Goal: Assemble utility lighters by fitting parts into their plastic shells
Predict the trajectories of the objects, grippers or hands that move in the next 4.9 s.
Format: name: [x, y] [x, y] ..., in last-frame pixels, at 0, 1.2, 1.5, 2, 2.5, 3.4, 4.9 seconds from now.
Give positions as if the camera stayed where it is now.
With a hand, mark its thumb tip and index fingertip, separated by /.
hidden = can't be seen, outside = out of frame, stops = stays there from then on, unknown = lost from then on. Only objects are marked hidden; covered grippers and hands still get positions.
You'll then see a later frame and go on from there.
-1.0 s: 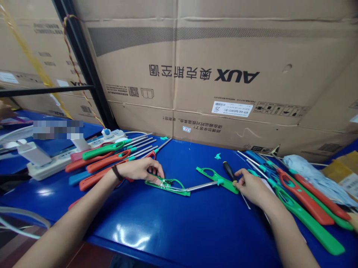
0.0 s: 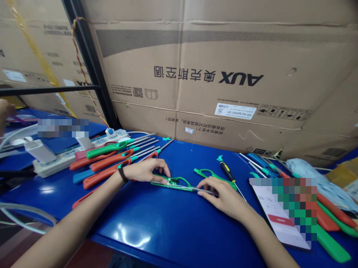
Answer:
green lighter body with metal nozzle: [178, 186] [185, 187] [185, 187] [185, 187] [185, 187] [186, 187] [190, 188]
small teal trigger piece: [220, 158] [220, 158] [220, 158] [220, 158] [220, 158] [220, 158] [199, 173]
left hand: [170, 184]/[170, 179] [187, 192]/[187, 190] [187, 192]/[187, 190] [186, 191]/[188, 189] [186, 191]/[187, 189] [187, 191]/[187, 189] [194, 176]/[196, 176]
right hand: [201, 192]/[199, 191] [199, 191]/[197, 194] [203, 191]/[199, 195] [204, 190]/[199, 193] [202, 190]/[199, 194] [204, 192]/[197, 193] [203, 174]/[200, 169]

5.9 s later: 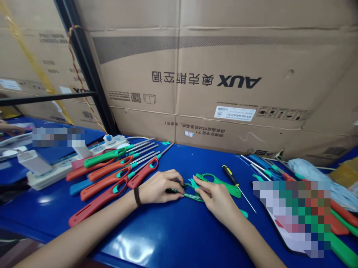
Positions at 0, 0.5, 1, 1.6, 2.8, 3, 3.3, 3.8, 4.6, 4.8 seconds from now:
left hand: [183, 196]/[184, 196] [187, 199]/[189, 194] [190, 196]/[190, 195] [191, 193]/[191, 193] [188, 197]/[193, 198] [188, 196]/[194, 199] [188, 196]/[194, 198] [187, 196]/[189, 197] stops
right hand: [197, 188]/[190, 176] [198, 192]/[192, 192] [199, 193]/[194, 194] [201, 192]/[196, 192] [201, 191]/[195, 193] [201, 191]/[195, 192] [201, 194]/[196, 193] [200, 194]/[191, 193] stops

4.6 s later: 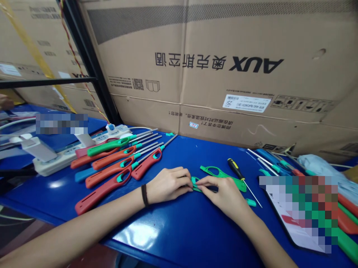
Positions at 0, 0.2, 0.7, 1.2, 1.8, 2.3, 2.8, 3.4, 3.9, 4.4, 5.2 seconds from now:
left hand: [193, 189]/[192, 188] [192, 189]/[192, 188] [192, 189]/[191, 186] [193, 189]/[193, 181] [189, 188]/[191, 181] [189, 188]/[191, 180] [190, 189]/[195, 181] stops

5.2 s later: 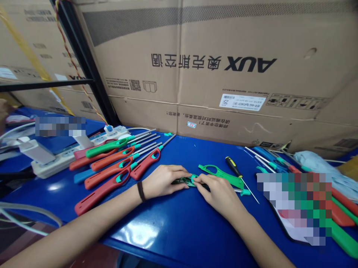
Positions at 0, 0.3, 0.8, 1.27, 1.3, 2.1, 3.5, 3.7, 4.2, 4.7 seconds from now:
right hand: [198, 184]/[194, 184] [200, 183]/[194, 184] [201, 182]/[194, 183] [198, 183]/[191, 184] [198, 183]/[191, 184] [200, 188]/[187, 186] [199, 193]/[185, 188] [200, 183]/[189, 178] [199, 184]/[192, 179] [196, 185]/[193, 184]

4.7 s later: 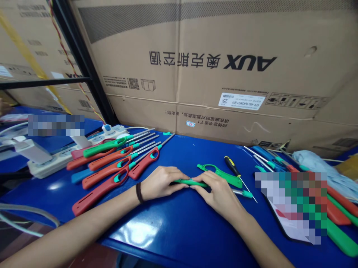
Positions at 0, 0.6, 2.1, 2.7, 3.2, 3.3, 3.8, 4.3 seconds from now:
green lighter body with metal nozzle: [189, 182] [188, 185] [185, 188] [189, 190] stops
green plastic shell half: [220, 174] [220, 174] [220, 174] [218, 173] [218, 163] [231, 158] [205, 176] [184, 176]
left hand: [187, 186]/[191, 182] [187, 192]/[190, 178] [181, 182]/[187, 175] [183, 177]/[186, 175] [183, 172]/[188, 168] [183, 172]/[189, 167] [201, 173]/[213, 175] [181, 181]/[192, 168]
right hand: [194, 185]/[191, 183] [193, 191]/[192, 183] [188, 188]/[190, 182] [207, 170]/[208, 161] [214, 163]/[216, 145] [221, 159]/[230, 139] [219, 158]/[209, 161] [225, 156]/[219, 151]

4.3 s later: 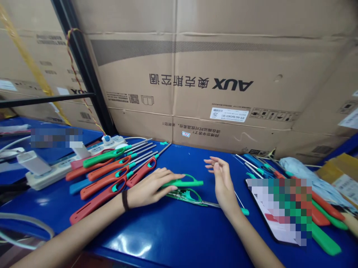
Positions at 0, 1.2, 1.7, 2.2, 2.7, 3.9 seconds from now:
left hand: [178, 188]/[187, 176] [177, 189]/[180, 173] [177, 189]/[180, 173] [177, 189]/[181, 174] [177, 190]/[180, 175] [176, 188]/[179, 169]
right hand: [216, 164]/[212, 159] [198, 201]/[197, 200] [199, 202]/[196, 205] [198, 201]/[195, 203] [200, 201]/[196, 199] [197, 201]/[199, 200]

